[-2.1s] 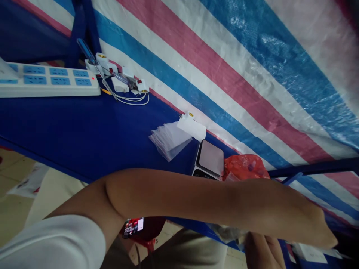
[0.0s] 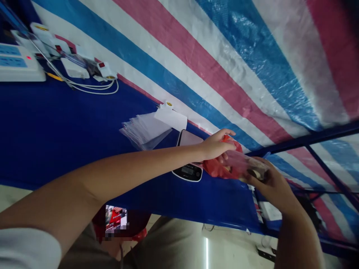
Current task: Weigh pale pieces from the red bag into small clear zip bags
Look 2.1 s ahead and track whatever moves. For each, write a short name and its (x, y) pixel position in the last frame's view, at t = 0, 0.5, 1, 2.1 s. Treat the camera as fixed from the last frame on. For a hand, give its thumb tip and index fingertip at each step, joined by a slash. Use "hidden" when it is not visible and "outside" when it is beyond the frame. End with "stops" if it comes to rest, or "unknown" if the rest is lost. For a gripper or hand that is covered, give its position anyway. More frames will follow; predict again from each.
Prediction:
red plastic bag: (222, 163) (224, 166) (222, 170) (222, 172)
pale pieces: hidden (245, 157) (238, 161) hidden
left hand: (237, 148)/(236, 135) (236, 152)/(238, 142) (230, 156)/(232, 157) (232, 159)/(230, 160)

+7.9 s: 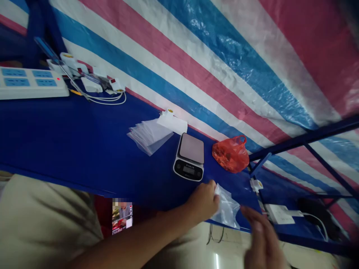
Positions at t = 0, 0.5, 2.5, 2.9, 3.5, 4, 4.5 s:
small clear zip bag: (225, 207) (214, 205) (227, 204) (224, 202) (223, 200) stops
left hand: (218, 197)/(217, 191) (210, 198)/(213, 192) (218, 204)/(220, 201) (213, 198)/(212, 199) (211, 197)/(212, 198) stops
right hand: (243, 219)/(241, 204) (220, 201)/(222, 188) unknown

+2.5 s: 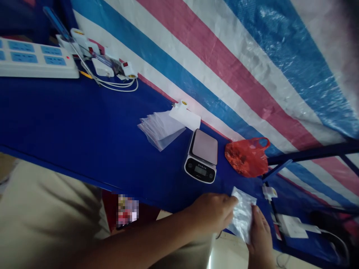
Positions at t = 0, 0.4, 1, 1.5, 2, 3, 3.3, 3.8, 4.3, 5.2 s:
small clear zip bag: (242, 214) (235, 208) (234, 206) (234, 205) (233, 205) (234, 204) (234, 204) (232, 204) (233, 203) (230, 202)
left hand: (231, 212)/(233, 209) (224, 204)/(222, 204) (223, 202)/(223, 203) (222, 201)/(222, 204) (222, 201)/(222, 203) (220, 201)/(222, 202) (221, 200)/(223, 203) (219, 201)/(222, 203) (218, 201)/(222, 203) (221, 204)/(221, 200)

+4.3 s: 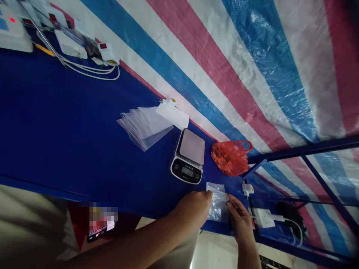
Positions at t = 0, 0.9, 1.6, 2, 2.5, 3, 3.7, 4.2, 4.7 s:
small clear zip bag: (217, 203) (214, 202) (213, 202) (215, 203) (218, 211) (220, 219) (224, 208) (218, 211) (218, 209)
left hand: (203, 202)/(207, 203) (206, 204)/(206, 201) (205, 203)/(206, 202) (206, 203)/(207, 201) (205, 206)/(204, 206) (214, 214)/(209, 208) (240, 202)/(227, 181) (230, 190)/(229, 189) (227, 181)/(225, 184)
right hand: (228, 203)/(229, 196) (220, 210)/(226, 194) (223, 209)/(221, 199) (227, 209)/(227, 208) (232, 222)/(228, 236) (225, 227)/(219, 235) (235, 213)/(230, 208) (230, 201)/(223, 202) (228, 200)/(224, 205)

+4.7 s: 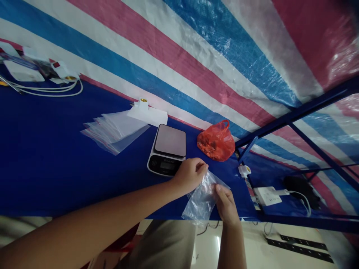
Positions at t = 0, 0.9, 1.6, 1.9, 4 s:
small clear zip bag: (205, 197) (203, 189) (196, 207) (188, 172) hidden
left hand: (208, 166)/(207, 170) (194, 212)/(198, 204) (192, 232)/(192, 232) (178, 138)/(179, 143) (92, 159)/(96, 164)
right hand: (216, 186)/(213, 192) (222, 183)/(218, 182) (243, 239)/(242, 237) (228, 219)/(227, 218) (252, 128)/(251, 132)

